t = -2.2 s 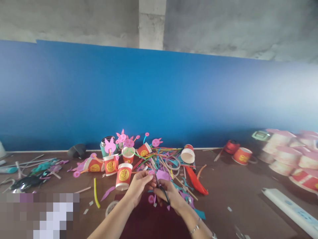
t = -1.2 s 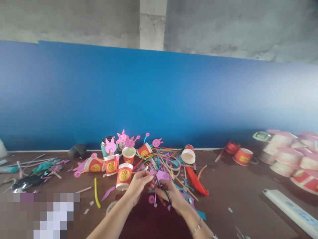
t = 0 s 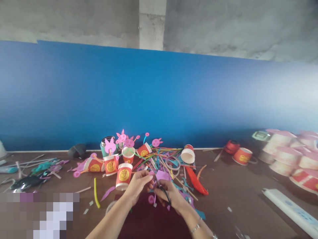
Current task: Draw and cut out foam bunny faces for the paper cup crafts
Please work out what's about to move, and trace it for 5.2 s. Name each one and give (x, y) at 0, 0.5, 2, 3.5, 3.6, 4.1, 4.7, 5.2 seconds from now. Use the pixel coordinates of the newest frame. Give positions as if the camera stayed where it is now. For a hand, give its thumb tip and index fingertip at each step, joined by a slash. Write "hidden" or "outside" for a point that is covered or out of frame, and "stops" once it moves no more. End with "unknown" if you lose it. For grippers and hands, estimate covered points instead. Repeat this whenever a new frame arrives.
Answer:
black-handled scissors: (161, 187) (161, 187) (161, 187) (170, 178) (171, 178) (172, 178) (161, 187) (161, 186)
pink foam sheet with drawn bunny face: (162, 175) (161, 176) (161, 176) (160, 184) (160, 184) (157, 167) (146, 167) (146, 167)
small round pink foam cutout: (152, 173) (151, 174) (150, 174) (146, 204) stops
left hand: (155, 175)/(151, 179) (155, 175)/(150, 180) (154, 174)/(150, 178) (155, 187)/(148, 193) (156, 186)/(150, 192) (156, 175)/(153, 182) (153, 174)/(152, 177) (153, 174)/(150, 179)
right hand: (152, 190)/(154, 191) (151, 191)/(154, 191) (152, 191)/(155, 192) (162, 176)/(165, 177) (161, 176)/(164, 178) (162, 176)/(166, 171) (152, 187)/(153, 185) (153, 184)/(154, 186)

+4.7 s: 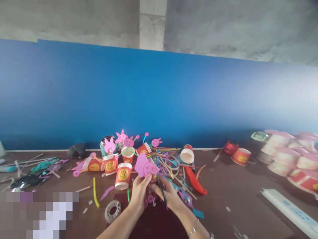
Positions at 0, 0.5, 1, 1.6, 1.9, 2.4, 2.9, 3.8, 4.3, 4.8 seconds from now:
left hand: (153, 173)/(151, 176) (153, 173)/(150, 179) (154, 174)/(151, 179) (154, 174)/(150, 180) (153, 174)/(149, 181) (153, 174)/(149, 181) (153, 174)/(149, 181) (152, 173)/(149, 181) (151, 172)/(145, 184) (151, 172)/(144, 182)

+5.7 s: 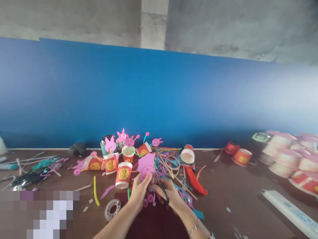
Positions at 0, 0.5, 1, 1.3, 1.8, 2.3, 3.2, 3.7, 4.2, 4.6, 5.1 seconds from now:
pink foam sheet with drawn bunny face: (147, 165) (147, 165) (148, 165) (150, 165) (150, 165) (150, 167) (151, 167) (151, 168) (152, 170) stops

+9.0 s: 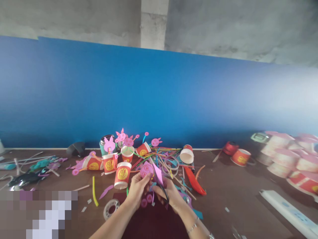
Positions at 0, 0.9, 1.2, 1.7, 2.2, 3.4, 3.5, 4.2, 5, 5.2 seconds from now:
right hand: (151, 187)/(152, 184) (152, 187)/(155, 190) (151, 188)/(155, 190) (152, 187)/(155, 191) (152, 189)/(156, 191) (152, 188)/(159, 196) (152, 189)/(159, 196) (152, 188)/(156, 194) (152, 188)/(158, 196) (152, 188)/(158, 195)

